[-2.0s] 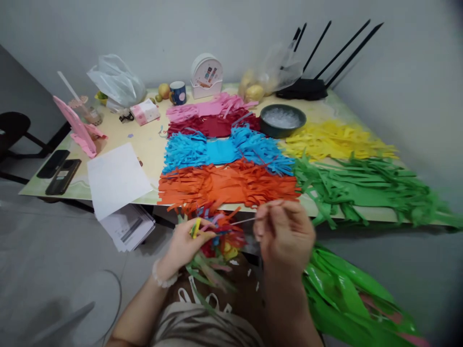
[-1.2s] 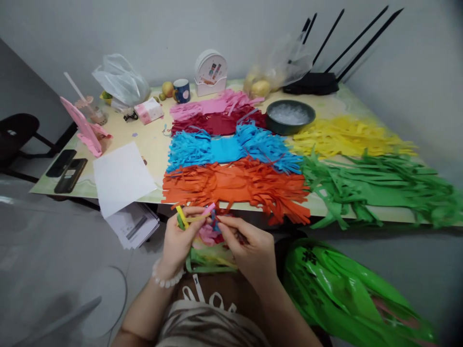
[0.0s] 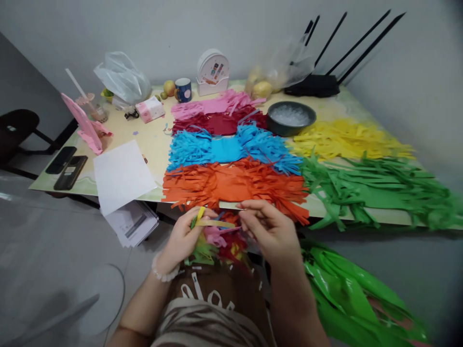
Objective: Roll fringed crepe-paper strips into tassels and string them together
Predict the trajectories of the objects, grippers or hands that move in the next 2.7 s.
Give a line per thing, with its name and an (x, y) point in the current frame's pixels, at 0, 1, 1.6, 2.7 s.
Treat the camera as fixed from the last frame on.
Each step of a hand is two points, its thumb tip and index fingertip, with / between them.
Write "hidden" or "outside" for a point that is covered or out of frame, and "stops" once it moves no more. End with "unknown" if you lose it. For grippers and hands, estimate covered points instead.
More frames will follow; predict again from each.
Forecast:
multicolored paper tassel bundle: (216, 239) (209, 234) (210, 234) (210, 254)
white string with needle: (235, 227) (218, 214) (218, 215) (205, 221)
left hand: (213, 217)/(219, 222) (207, 213)/(209, 207) (206, 215)/(209, 212) (211, 228)/(223, 224)
right hand: (239, 212)/(237, 208) (221, 219)/(216, 218) (220, 221)/(215, 223) (209, 224)/(201, 222)

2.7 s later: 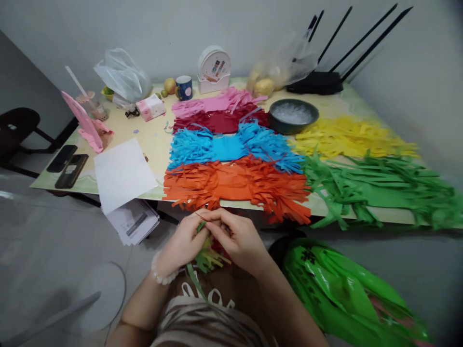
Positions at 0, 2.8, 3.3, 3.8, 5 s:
multicolored paper tassel bundle: (211, 253) outside (241, 281) outside (159, 255)
white string with needle: (205, 220) outside (358, 309) outside (349, 228)
left hand: (212, 227)/(224, 223) (172, 260)/(178, 263) (104, 294)/(111, 299) (109, 272)/(107, 274) (146, 240)/(145, 247)

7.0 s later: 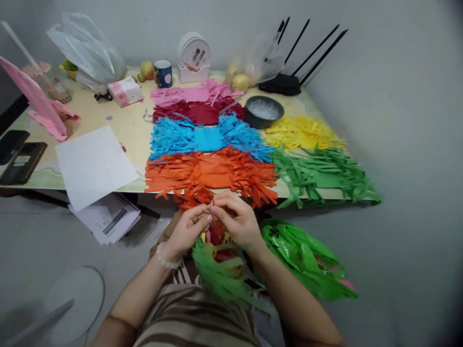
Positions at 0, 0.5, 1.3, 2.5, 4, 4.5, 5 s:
multicolored paper tassel bundle: (217, 255) (216, 239) (213, 242) (199, 264) (117, 343) (139, 330) (51, 277)
white string with needle: (211, 206) (237, 203) (203, 221) (196, 233) (272, 291) (251, 297) (129, 227)
left hand: (217, 219)/(217, 224) (214, 207)/(213, 205) (201, 209)/(203, 206) (142, 249)/(153, 251) (173, 324)/(177, 313) (150, 337)/(163, 308) (37, 270)/(31, 271)
right hand: (213, 205)/(212, 211) (271, 169)/(272, 169) (294, 202)/(289, 195) (233, 249)/(243, 256) unknown

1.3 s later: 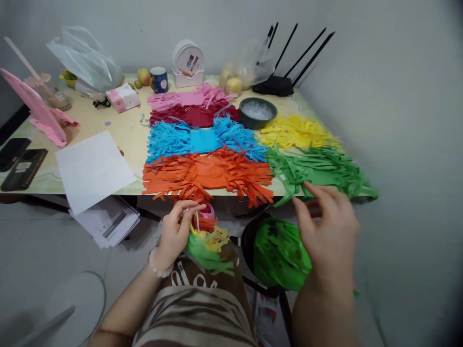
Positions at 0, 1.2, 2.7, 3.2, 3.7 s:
multicolored paper tassel bundle: (207, 239) (191, 260) (115, 341) (138, 329) (52, 279)
white string with needle: (198, 220) (189, 230) (266, 286) (247, 293) (128, 229)
left hand: (195, 207)/(198, 205) (136, 246)/(148, 248) (170, 321)/(174, 311) (148, 335)/(161, 307) (38, 272)/(33, 273)
right hand: (284, 198)/(280, 192) (223, 244)/(235, 251) unknown

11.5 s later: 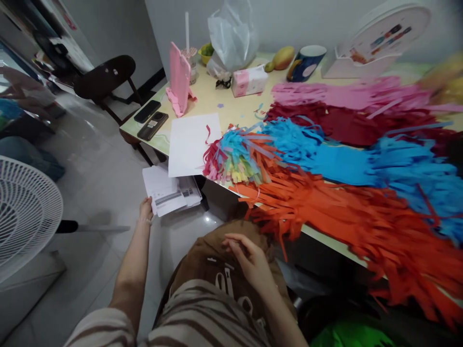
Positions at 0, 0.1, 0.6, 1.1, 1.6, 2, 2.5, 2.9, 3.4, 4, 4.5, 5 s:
white printed envelope: (165, 188) (155, 191) (263, 223) (299, 248) (298, 257) (313, 246) (303, 254) (304, 255) (311, 224) (307, 234) (294, 249) (296, 254)
left hand: (152, 194)/(152, 194) (145, 199)/(147, 199) (219, 222)/(214, 204) (284, 210)/(270, 209) (292, 235)/(251, 219) (305, 214)/(291, 191) (283, 204)/(268, 216) (281, 201)/(260, 214) (274, 208)/(257, 220) (268, 237)/(256, 242) (288, 213)/(269, 202) (291, 211)/(269, 207)
right hand: (230, 240)/(224, 239) (228, 241)/(223, 239) (272, 239)/(262, 234) (309, 262)/(287, 255) (341, 304)/(292, 260) (314, 247)/(309, 242) (374, 252)/(364, 282) (411, 247)/(378, 264) (364, 252)/(341, 252) (368, 252)/(413, 248) (372, 253)/(378, 259) (394, 267)/(384, 272)

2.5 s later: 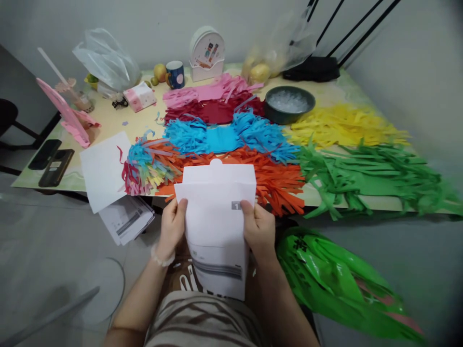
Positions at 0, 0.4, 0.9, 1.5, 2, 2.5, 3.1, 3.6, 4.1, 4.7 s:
white printed envelope: (217, 227) (217, 227) (218, 199) (222, 207) (212, 226) (213, 229) (216, 232) (217, 231) (216, 233) (217, 245)
left hand: (185, 197)/(186, 210) (185, 195)/(179, 213) (187, 202)/(182, 218) (195, 226)/(193, 236) (186, 204)/(176, 201) (184, 202)/(174, 206) (184, 202)/(177, 196) (183, 200)/(178, 196) (189, 199)/(184, 201) (185, 205)/(200, 207)
right hand: (240, 202)/(250, 224) (249, 189)/(250, 207) (242, 203)/(237, 210) (243, 203)/(261, 186) (241, 203)/(248, 204) (247, 207)/(249, 212) (248, 209)/(252, 200) (249, 208)/(252, 204) (246, 204)/(249, 200) (235, 211)/(227, 214)

